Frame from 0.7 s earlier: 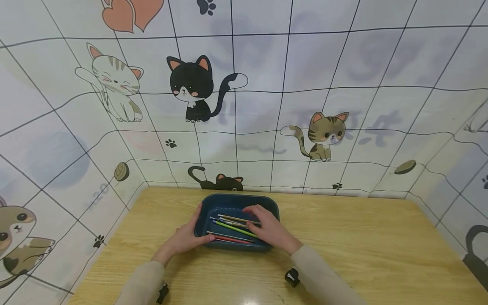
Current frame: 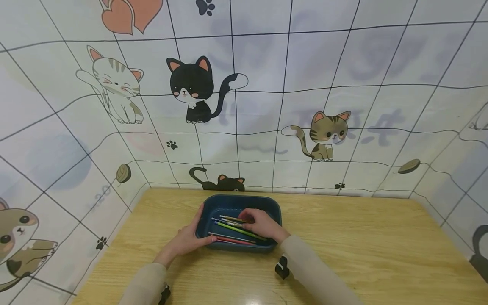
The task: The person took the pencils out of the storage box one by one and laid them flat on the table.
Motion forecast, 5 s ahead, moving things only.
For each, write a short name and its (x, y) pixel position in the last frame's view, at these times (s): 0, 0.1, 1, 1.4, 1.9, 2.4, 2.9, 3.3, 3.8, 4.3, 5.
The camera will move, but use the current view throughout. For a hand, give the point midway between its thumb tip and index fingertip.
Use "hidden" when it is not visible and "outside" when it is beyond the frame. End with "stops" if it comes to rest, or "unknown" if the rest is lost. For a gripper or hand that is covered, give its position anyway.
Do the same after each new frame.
wooden pencil with white eraser: (241, 220) (240, 221) (244, 226) (248, 226) (253, 219) (268, 215) (291, 217) (308, 223) (325, 228) (329, 233) (325, 231)
right hand: (243, 224) (243, 224) (243, 226) (243, 219) (248, 211) (264, 208) (287, 208) (304, 213) (322, 216) (328, 221) (325, 222)

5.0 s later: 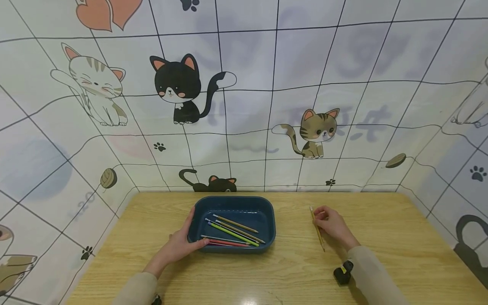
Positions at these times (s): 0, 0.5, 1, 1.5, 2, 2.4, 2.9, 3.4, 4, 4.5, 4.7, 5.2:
right hand: (317, 219) (317, 218) (319, 215) (305, 215) (289, 217) (277, 217) (259, 220) (245, 225) (238, 227) (237, 229) stops

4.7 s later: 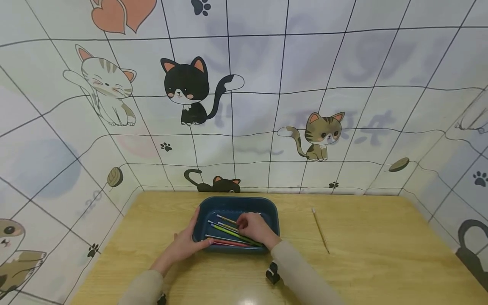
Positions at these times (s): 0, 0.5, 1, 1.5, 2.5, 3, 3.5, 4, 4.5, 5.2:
wooden pencil with white eraser: (242, 232) (243, 233) (243, 234) (238, 230) (244, 224) (251, 218) (263, 219) (283, 221) (302, 224) (328, 230)
right hand: (240, 230) (240, 232) (239, 234) (234, 229) (241, 218) (246, 212) (260, 212) (280, 213) (299, 215) (326, 219)

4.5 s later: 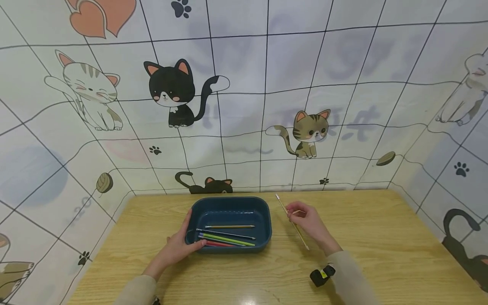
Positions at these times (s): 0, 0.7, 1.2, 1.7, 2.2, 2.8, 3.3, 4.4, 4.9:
wooden pencil with white eraser: (292, 221) (319, 226) stops
right hand: (290, 213) (317, 216) (320, 218) (319, 220) (319, 221) (317, 217) (301, 217) (254, 224) (235, 231)

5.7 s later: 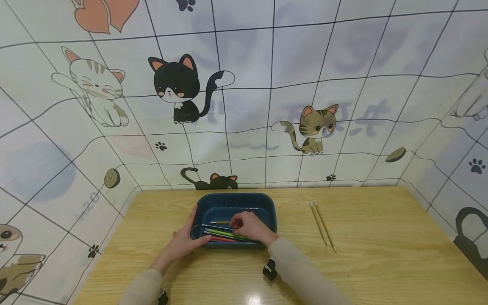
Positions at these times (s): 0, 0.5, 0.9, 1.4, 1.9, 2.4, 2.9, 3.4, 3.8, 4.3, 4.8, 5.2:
dark blue patterned pencil: (231, 230) (231, 229) (231, 230) (231, 230) (232, 223) (236, 218) (248, 216) (268, 214) (285, 219) (308, 227) (332, 229) (339, 231)
right hand: (234, 231) (236, 231) (237, 230) (233, 231) (232, 225) (239, 219) (252, 217) (272, 216) (289, 221) (310, 227) (334, 229) (342, 230)

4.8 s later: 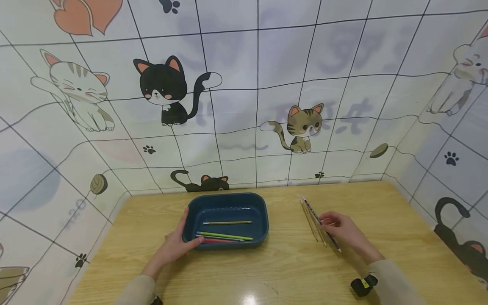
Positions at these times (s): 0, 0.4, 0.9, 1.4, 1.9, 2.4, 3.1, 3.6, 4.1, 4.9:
right hand: (323, 224) (330, 224) (329, 222) (327, 222) (326, 223) (326, 224) (326, 222) (307, 218) (280, 215) (246, 221)

